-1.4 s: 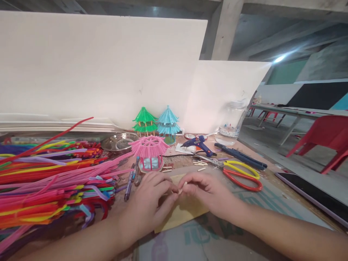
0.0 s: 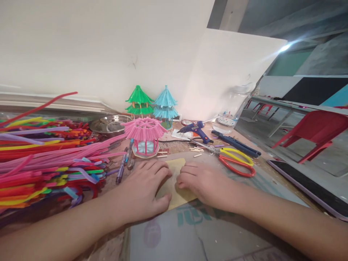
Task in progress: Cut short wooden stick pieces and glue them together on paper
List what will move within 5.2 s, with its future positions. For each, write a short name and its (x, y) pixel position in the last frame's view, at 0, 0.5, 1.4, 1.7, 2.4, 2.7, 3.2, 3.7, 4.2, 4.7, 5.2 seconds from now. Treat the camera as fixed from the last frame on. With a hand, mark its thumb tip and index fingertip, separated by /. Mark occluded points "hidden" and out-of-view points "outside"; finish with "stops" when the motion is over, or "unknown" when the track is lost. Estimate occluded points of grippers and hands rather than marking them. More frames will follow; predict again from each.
short wooden stick piece: hidden hidden hidden hidden hidden (181, 174) (186, 173) (183, 177) (182, 180) (182, 175) (181, 194)
right hand: (179, 189)/(180, 199) (179, 188)/(181, 199) (179, 191)/(180, 201) (179, 191)/(180, 201) (180, 187)/(181, 197) (180, 173)/(182, 172) (186, 167)/(183, 166) (182, 176)/(177, 174) (179, 174)/(183, 177) (180, 177)/(182, 182) (180, 186)/(183, 195)

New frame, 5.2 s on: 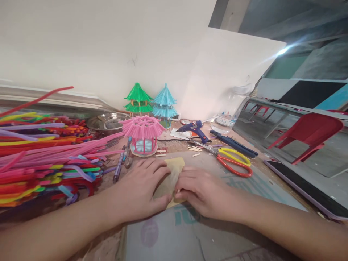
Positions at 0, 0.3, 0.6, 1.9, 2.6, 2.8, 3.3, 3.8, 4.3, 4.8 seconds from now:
short wooden stick piece: (178, 191) (180, 185) (179, 182) (180, 180) (180, 171) (188, 159) (187, 160) (179, 157) hidden hidden
right hand: (178, 184)/(181, 193) (178, 184)/(182, 194) (178, 183)/(181, 192) (179, 179)/(183, 185) (178, 170)/(181, 175) (191, 155)/(188, 163) (185, 164)/(184, 163) (182, 157)/(179, 159) (181, 141)/(176, 142) (196, 153)/(194, 155)

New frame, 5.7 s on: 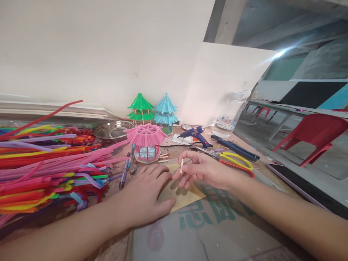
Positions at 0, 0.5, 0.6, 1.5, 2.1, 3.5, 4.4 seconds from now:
short wooden stick piece: (182, 166) (182, 172) (179, 174) (178, 194) (177, 183) (178, 171) (178, 175)
right hand: (179, 170)/(182, 165) (179, 168)/(181, 172) (177, 172)/(179, 174) (179, 188)/(181, 198) (178, 182)/(179, 191) (177, 173)/(178, 180) (176, 176)/(176, 182)

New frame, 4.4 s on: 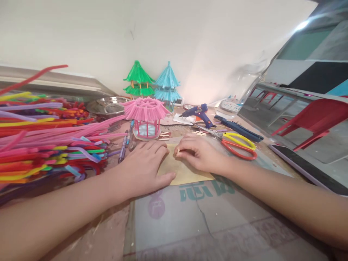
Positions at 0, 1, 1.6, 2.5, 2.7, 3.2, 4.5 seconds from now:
short wooden stick piece: (177, 152) (177, 153) (189, 141) (187, 146) (185, 147) (185, 150) (180, 145)
right hand: (175, 153)/(175, 158) (176, 152)/(177, 157) (191, 138)/(188, 141) (187, 141)/(183, 146) (186, 145)/(180, 145) (182, 145)/(181, 148) (174, 150)/(176, 157)

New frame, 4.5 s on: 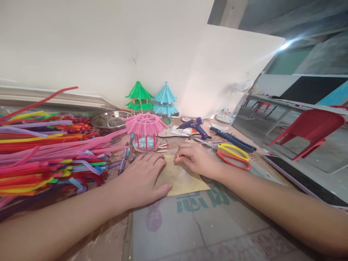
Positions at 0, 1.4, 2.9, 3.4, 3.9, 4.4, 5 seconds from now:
short wooden stick piece: (178, 158) (176, 158) (173, 147) hidden hidden hidden hidden
left hand: (170, 183)/(165, 171) (169, 183)/(166, 170) (171, 193)/(162, 172) (168, 188)/(162, 172) (166, 186)/(164, 171) (165, 184)/(165, 170) (165, 183)/(166, 170)
right hand: (172, 163)/(175, 170) (173, 156)/(175, 160) (173, 147)/(174, 154) (185, 137)/(182, 143) (193, 144)/(188, 142) (204, 144)/(191, 143) (198, 144)/(192, 148)

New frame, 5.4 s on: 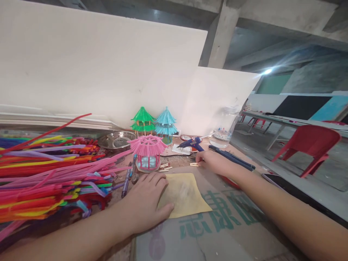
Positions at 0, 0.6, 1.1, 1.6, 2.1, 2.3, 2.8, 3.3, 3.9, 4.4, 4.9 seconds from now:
short wooden stick piece: hidden (173, 180) (172, 181) (177, 177) (175, 166) (182, 168) (173, 184) (172, 180) (173, 180) (171, 190) (173, 190)
yellow sandpaper sheet: (179, 195) (179, 200) (180, 201) (180, 201) (179, 198) (180, 198) (180, 201) (179, 201) (179, 201) (176, 205) (177, 206)
left hand: (169, 204)/(169, 190) (173, 195)/(169, 189) (169, 185)/(169, 194) (169, 186)/(171, 191) (166, 199)/(169, 192) (164, 200)/(168, 191) (168, 201)/(169, 192) (166, 182)/(168, 189) (163, 185)/(171, 186) (168, 201)/(169, 193) (168, 202)/(170, 192)
right hand: (201, 164)/(198, 167) (182, 178)/(179, 183) (174, 181)/(172, 182) (173, 176)/(175, 178) (175, 171)/(172, 167) (173, 171)/(176, 176) (172, 178)/(172, 188) (169, 184)/(167, 184) (172, 175)/(174, 179) (169, 193)/(171, 198) (173, 192)/(174, 196)

